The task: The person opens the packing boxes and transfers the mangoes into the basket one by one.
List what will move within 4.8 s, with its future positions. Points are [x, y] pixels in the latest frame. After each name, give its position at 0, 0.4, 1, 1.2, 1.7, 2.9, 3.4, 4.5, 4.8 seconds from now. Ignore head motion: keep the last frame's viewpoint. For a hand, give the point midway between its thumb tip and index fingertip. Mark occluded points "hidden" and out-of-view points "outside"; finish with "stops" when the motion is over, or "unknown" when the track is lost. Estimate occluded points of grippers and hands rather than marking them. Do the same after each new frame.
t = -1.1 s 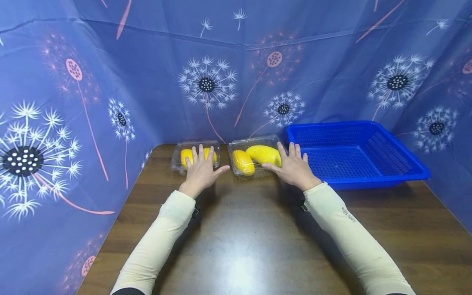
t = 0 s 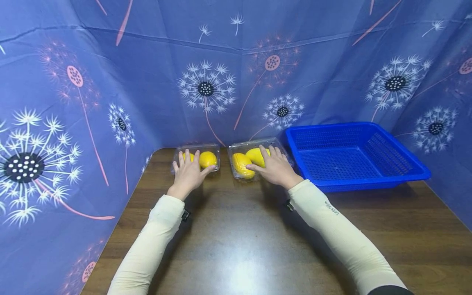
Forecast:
left hand: [210, 158] [204, 158] [195, 157] unknown
right hand: [259, 155] [253, 156] [243, 153] [240, 153] [232, 154] [216, 158] [210, 162] [215, 163] [217, 162]

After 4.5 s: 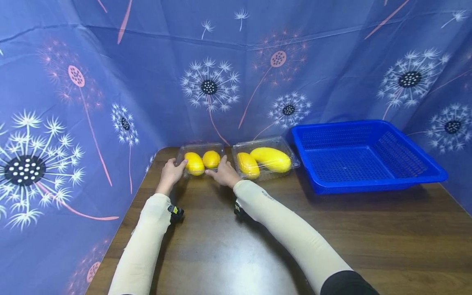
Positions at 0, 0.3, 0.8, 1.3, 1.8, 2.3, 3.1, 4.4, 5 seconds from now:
clear plastic clamshell box with two mangoes: [201, 160] [202, 160] [202, 159] [202, 160] [199, 161] [199, 161] [197, 156] [209, 157] [224, 166]
left hand: [181, 159] [181, 160] [182, 159] [182, 159] [180, 160] [178, 159] [175, 155] [185, 159] [199, 168]
right hand: [219, 163] [221, 161] [221, 159] [220, 159] [218, 161] [216, 163] [219, 155] [237, 160] [255, 170]

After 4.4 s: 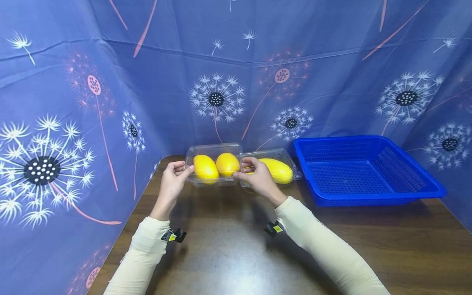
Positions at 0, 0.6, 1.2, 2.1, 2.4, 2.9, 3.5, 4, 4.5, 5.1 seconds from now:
clear plastic clamshell box with two mangoes: [215, 165] [229, 173] [240, 185] [252, 203] [253, 207] [254, 211] stops
left hand: [191, 165] [204, 175] [215, 187] [230, 208] [232, 212] [234, 215] [234, 216] [232, 215] [232, 218] [233, 226]
right hand: [242, 168] [259, 178] [273, 191] [283, 212] [284, 218] [285, 222] [285, 222] [286, 222] [289, 227] [290, 235]

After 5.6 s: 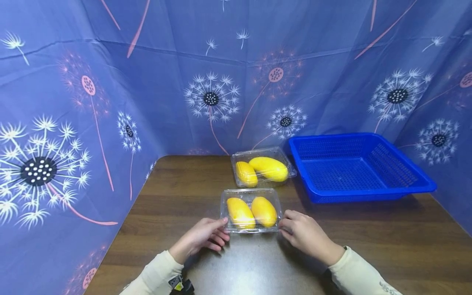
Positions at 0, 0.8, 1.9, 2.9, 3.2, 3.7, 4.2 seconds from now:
left hand: [232, 229] [242, 236] [277, 234] stops
right hand: [285, 233] [286, 233] [287, 231] [286, 230] [285, 229] [284, 230] [282, 224]

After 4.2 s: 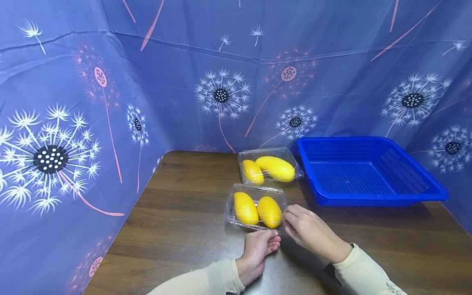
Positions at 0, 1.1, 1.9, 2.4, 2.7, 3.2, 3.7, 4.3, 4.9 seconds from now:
left hand: [283, 236] [281, 237] [268, 233] [259, 230] stops
right hand: [289, 226] [292, 229] [294, 229] [295, 228] [295, 229] [292, 234] [282, 233] [268, 229] [265, 227]

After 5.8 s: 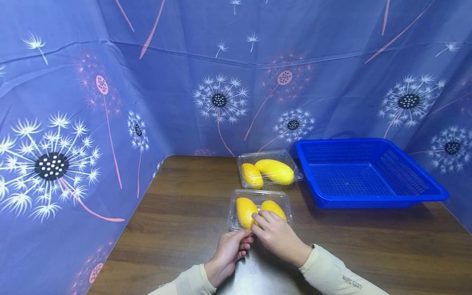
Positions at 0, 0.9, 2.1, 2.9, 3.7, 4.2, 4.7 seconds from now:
left hand: [257, 236] [256, 237] [259, 238] [253, 237] [238, 219] [240, 214] [241, 215]
right hand: [260, 229] [257, 229] [262, 216] [267, 218] [267, 217] [268, 217] [271, 205]

